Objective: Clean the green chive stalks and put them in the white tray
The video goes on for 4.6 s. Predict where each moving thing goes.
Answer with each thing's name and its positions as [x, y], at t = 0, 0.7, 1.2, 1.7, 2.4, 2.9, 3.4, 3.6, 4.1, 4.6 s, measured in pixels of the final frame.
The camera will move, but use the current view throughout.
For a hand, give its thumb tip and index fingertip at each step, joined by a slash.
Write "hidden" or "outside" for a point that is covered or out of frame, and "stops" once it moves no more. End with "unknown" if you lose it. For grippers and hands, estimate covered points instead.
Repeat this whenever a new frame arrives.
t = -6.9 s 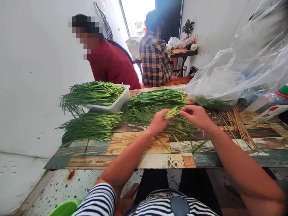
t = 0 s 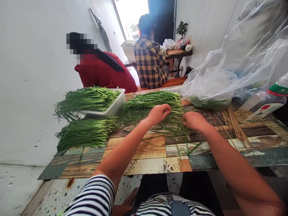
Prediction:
large loose pile of green chives: [152, 102] [152, 102] [145, 104] [143, 114] [148, 116] [145, 116] stops
left hand: [169, 113]/[171, 113] [156, 121]/[158, 121] [167, 128]/[164, 130] [167, 129]/[158, 108] [171, 131]/[169, 112] [169, 128]/[164, 108] [170, 125]/[170, 123] [173, 130]/[172, 131] [171, 129]/[170, 131] [171, 130]/[171, 132]
right hand: [185, 121]/[185, 122] [184, 108]/[184, 109] [159, 106]/[162, 96] [168, 125]/[164, 109] [184, 107]/[184, 111] [178, 115]/[178, 115] [176, 117]/[175, 119] [180, 109]/[176, 108] [188, 118]/[185, 119] [195, 122]/[193, 122]

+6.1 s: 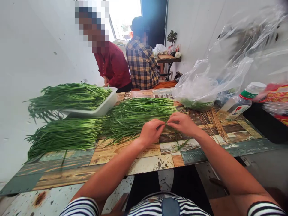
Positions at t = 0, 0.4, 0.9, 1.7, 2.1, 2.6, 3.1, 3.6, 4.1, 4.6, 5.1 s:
small bunch of green chive stalks: [162, 125] [161, 125] [159, 119] [163, 124] [162, 123] [162, 124] [161, 122] [161, 121] [163, 122] stops
left hand: [164, 125]/[165, 124] [163, 126]/[163, 128] [161, 125]/[165, 121] [165, 124]/[165, 125] [164, 123]/[164, 126] [163, 124]/[163, 126] [161, 122]/[162, 124] [162, 122]/[162, 120] [165, 123]/[164, 123] stops
right hand: [168, 123]/[167, 125] [175, 115]/[174, 117] [180, 131]/[184, 132] [170, 123]/[173, 126] [181, 115]/[186, 120] [172, 122]/[172, 122] [183, 107]/[186, 115] [176, 120]/[177, 121] [168, 124]/[169, 125] [172, 125]/[179, 129] [172, 125]/[176, 125]

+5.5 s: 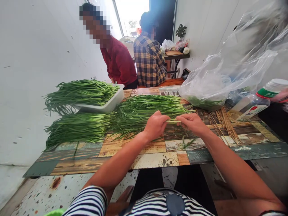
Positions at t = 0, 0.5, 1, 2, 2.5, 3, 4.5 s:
right hand: [176, 118]/[177, 126] [177, 119]/[176, 120] [178, 113]/[178, 116] [181, 115]/[182, 119] [187, 112]/[193, 117] [184, 115]/[188, 120] [178, 116]/[176, 115]

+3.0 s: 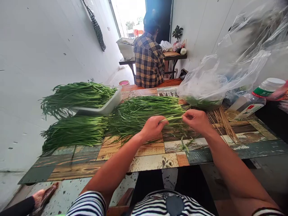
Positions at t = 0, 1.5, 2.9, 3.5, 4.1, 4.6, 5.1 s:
small bunch of green chive stalks: [166, 120] [164, 119] [158, 111] [165, 120] [166, 123] [166, 123] [165, 120]
left hand: [167, 120]/[166, 125] [167, 120]/[167, 126] [161, 112]/[161, 115] [168, 120]/[170, 120] [170, 124]/[169, 126] [170, 123]/[169, 128] [168, 121]/[167, 126]
right hand: [182, 115]/[186, 120] [177, 116]/[175, 116] [179, 122]/[181, 121] [178, 119]/[179, 123] [173, 122]/[172, 124] [178, 112]/[177, 117] [174, 116]/[175, 121]

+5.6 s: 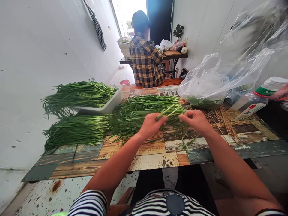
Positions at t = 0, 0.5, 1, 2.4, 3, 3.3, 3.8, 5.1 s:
small bunch of green chive stalks: [162, 115] [158, 110] [169, 124] [165, 122] [168, 125] [168, 125] [156, 111] [162, 114]
left hand: [167, 117]/[164, 125] [161, 111]/[162, 115] [166, 123]/[171, 120] [161, 122]/[169, 119] [160, 125]/[170, 121] [160, 124]/[170, 121] [154, 110]/[156, 106] [165, 116]/[165, 120]
right hand: [179, 118]/[183, 124] [186, 110]/[187, 111] [174, 122]/[175, 124] [185, 109]/[186, 114] [181, 113]/[183, 117] [183, 110]/[190, 120] [180, 109]/[178, 110] [174, 115]/[170, 117]

